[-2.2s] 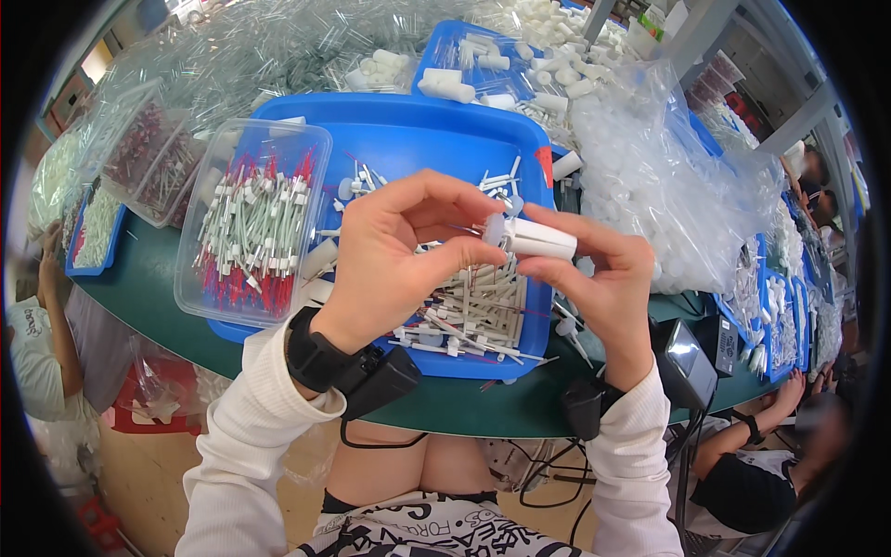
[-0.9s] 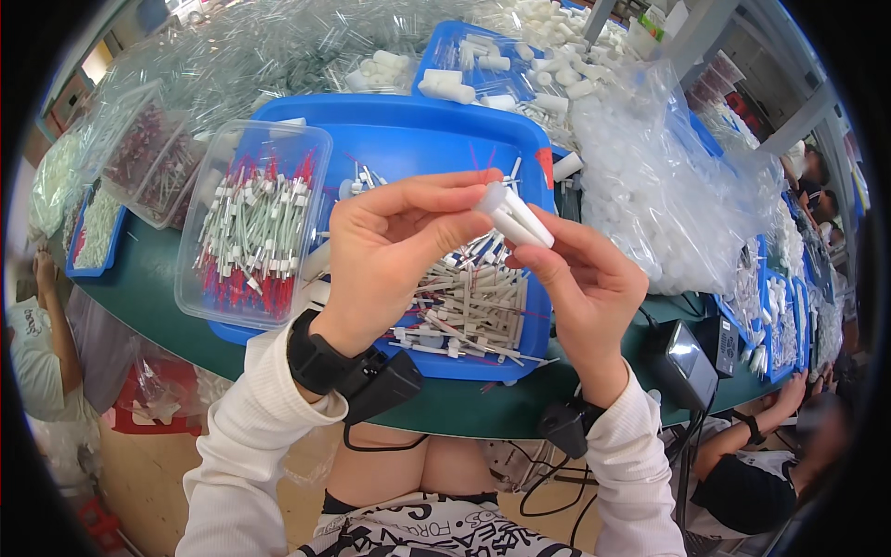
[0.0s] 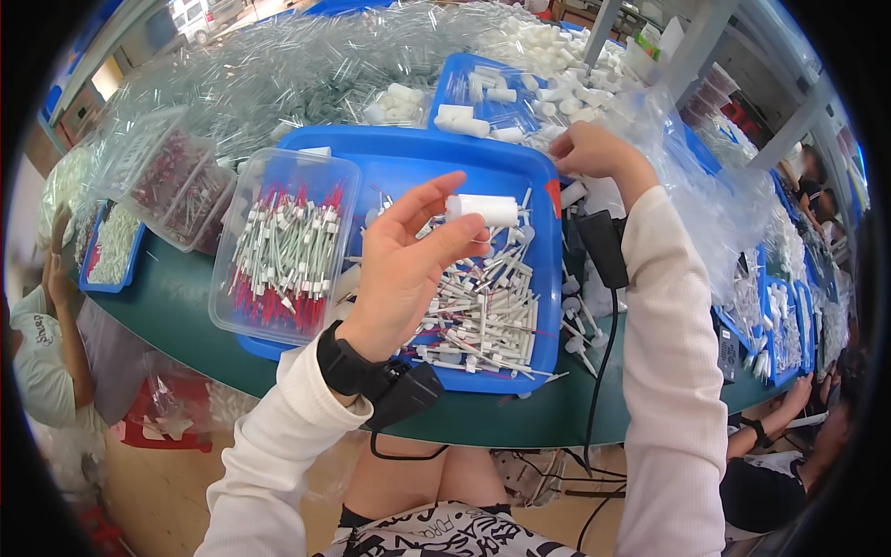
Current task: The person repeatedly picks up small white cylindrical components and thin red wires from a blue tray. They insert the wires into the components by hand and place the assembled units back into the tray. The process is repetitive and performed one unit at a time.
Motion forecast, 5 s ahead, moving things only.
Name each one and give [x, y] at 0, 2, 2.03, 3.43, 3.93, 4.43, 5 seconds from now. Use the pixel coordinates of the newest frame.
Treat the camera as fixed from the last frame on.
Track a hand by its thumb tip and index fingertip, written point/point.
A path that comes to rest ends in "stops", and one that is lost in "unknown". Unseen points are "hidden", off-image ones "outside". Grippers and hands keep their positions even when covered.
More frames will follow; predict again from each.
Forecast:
white cylindrical sleeve: [487, 210] [522, 258] [522, 258] [552, 273] [551, 283] [555, 279] [554, 288]
wired stem with translucent cap: [454, 209] [491, 250] [491, 250] [519, 263] [521, 275] [521, 270] [522, 282]
clear plastic tube: hidden [574, 271] [573, 271] [557, 275] [556, 284] [559, 280] [557, 288]
left hand: [471, 223]/[460, 183] [487, 268]/[488, 236] [490, 271]/[492, 239] [505, 280]/[518, 252] [499, 290]/[510, 276] [508, 291]/[518, 252] [502, 296]/[520, 271]
right hand: [552, 163]/[553, 156] [561, 285]/[562, 245] [558, 286]/[559, 247] [553, 294]/[557, 256] [545, 299]/[553, 263] [546, 299]/[560, 266] [543, 300]/[556, 276]

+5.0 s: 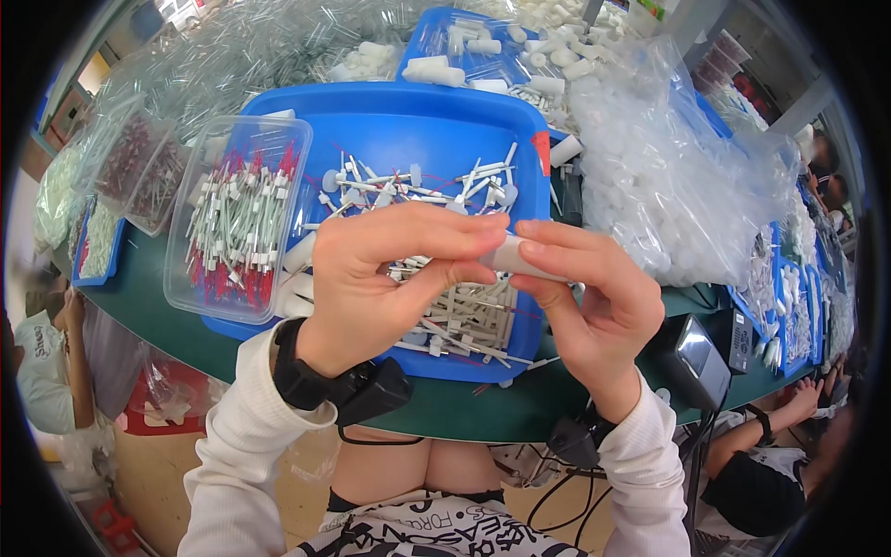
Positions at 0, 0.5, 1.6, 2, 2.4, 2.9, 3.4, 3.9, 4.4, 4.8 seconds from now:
white cylindrical sleeve: [533, 259] [538, 253] [543, 272] [544, 253] [539, 260] [539, 253] [544, 256] [534, 265] [525, 275] [523, 242]
wired stem with translucent cap: [491, 251] [495, 247] [501, 266] [502, 243] [500, 254] [493, 240] [499, 247] [495, 259] [486, 264] [505, 219]
clear plastic tube: [536, 259] [539, 253] [545, 272] [545, 254] [540, 260] [541, 254] [545, 256] [535, 265] [526, 275] [523, 242]
left hand: [469, 269]/[488, 237] [475, 267]/[492, 230] [475, 283]/[491, 249] [487, 264]/[500, 212] [472, 267]/[494, 239] [488, 270]/[483, 178] [468, 262]/[477, 230] [467, 264]/[476, 255] [467, 275]/[467, 251] [487, 254]/[493, 203]
right hand: [520, 273]/[533, 244] [525, 272]/[543, 236] [519, 287]/[529, 242] [527, 269]/[547, 223] [523, 278]/[538, 245] [529, 268]/[549, 220] [531, 287]/[548, 234] [518, 283]/[532, 253] [525, 283]/[531, 276] [513, 274]/[513, 229]

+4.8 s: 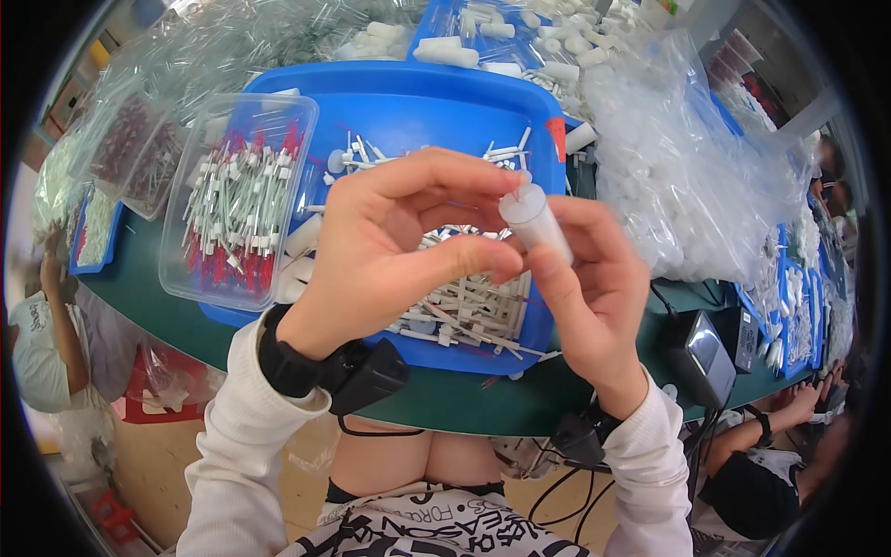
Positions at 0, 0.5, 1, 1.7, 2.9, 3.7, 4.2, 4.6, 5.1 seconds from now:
white cylindrical sleeve: [540, 230] [558, 291] [566, 274] [590, 285] [585, 268] [594, 273] [550, 237] [530, 218] [405, 339]
wired stem with translucent cap: [522, 205] [563, 257] [575, 239] [605, 260] [594, 244] [599, 249] [504, 229] [483, 208] [351, 321]
clear plastic tube: [540, 230] [558, 291] [566, 274] [590, 285] [585, 268] [594, 273] [550, 237] [530, 218] [405, 339]
left hand: [503, 241]/[510, 187] [508, 255]/[525, 226] [507, 221]/[518, 209] [500, 224]/[515, 226] unknown
right hand: [529, 263]/[529, 215] [579, 223]/[556, 288] [600, 201]/[556, 235] [619, 233]/[596, 288] [616, 209]/[576, 236] [620, 196]/[563, 231] [634, 221]/[610, 182] [574, 234]/[573, 219] [482, 319]/[459, 308]

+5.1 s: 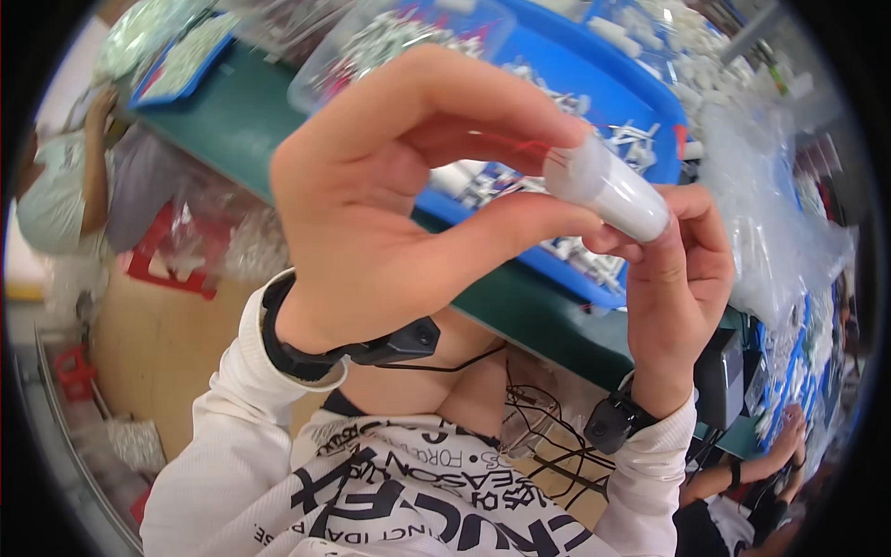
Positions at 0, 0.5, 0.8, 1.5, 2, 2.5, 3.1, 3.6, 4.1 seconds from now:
white cylindrical sleeve: [622, 198] [299, 272] hidden hidden hidden hidden hidden hidden hidden
wired stem with translucent cap: [575, 167] [282, 268] hidden hidden hidden hidden hidden hidden hidden
clear plastic tube: [622, 198] [299, 272] hidden hidden hidden hidden hidden hidden hidden
wired stem with translucent cap: hidden hidden hidden [613, 148] [653, 113] [617, 81] [604, 67] [624, 87] [641, 109]
white cylindrical sleeve: hidden hidden hidden hidden hidden [679, 43] [695, 53] [702, 163] [716, 185]
left hand: [537, 218]/[547, 123] [282, 278]/[276, 265] [358, 293]/[355, 289] [353, 340]/[360, 332] [644, 88]/[639, 83] [603, 77]/[605, 73] [593, 64]/[591, 58] [622, 89]/[622, 72] [631, 119]/[640, 94]
right hand: [666, 213]/[643, 203] [471, 294]/[454, 269] [648, 292]/[629, 282] [617, 156]/[616, 136] [654, 129]/[665, 105] [675, 59]/[685, 59] [691, 63]/[697, 58] [691, 172]/[685, 152] [705, 197]/[702, 162]

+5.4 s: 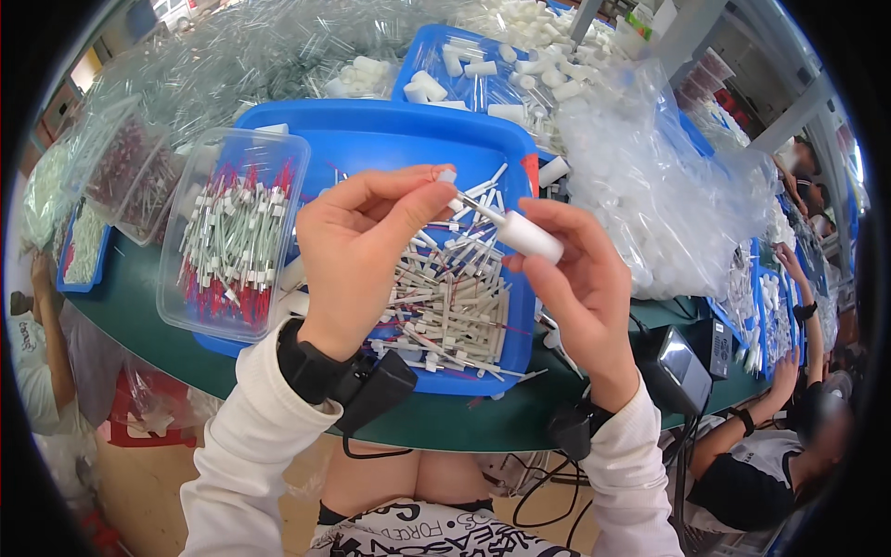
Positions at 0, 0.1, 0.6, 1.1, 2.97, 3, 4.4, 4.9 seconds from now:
wired stem with translucent cap: [448, 182] [448, 176] [450, 173] [493, 201] [452, 216] [452, 217] [488, 235] [488, 241]
white cylindrical sleeve: [530, 238] [533, 231] [526, 238] [540, 237] [496, 215] [498, 216] [525, 246] [528, 251]
clear plastic tube: hidden hidden hidden hidden [568, 232] [566, 232] [529, 247] [530, 252]
left hand: [439, 194]/[438, 174] [438, 190]/[437, 172] [446, 199]/[437, 172] [472, 221]/[478, 192] [484, 234]/[476, 198] [484, 237]/[478, 200] [475, 256]/[485, 219] [478, 261]/[493, 223]
right hand: [529, 261]/[536, 209] [536, 247]/[544, 207] [522, 255]/[545, 217] [530, 263]/[553, 226] [559, 252]/[559, 200] [555, 255]/[555, 203] [523, 267]/[525, 227] [521, 266]/[535, 232]

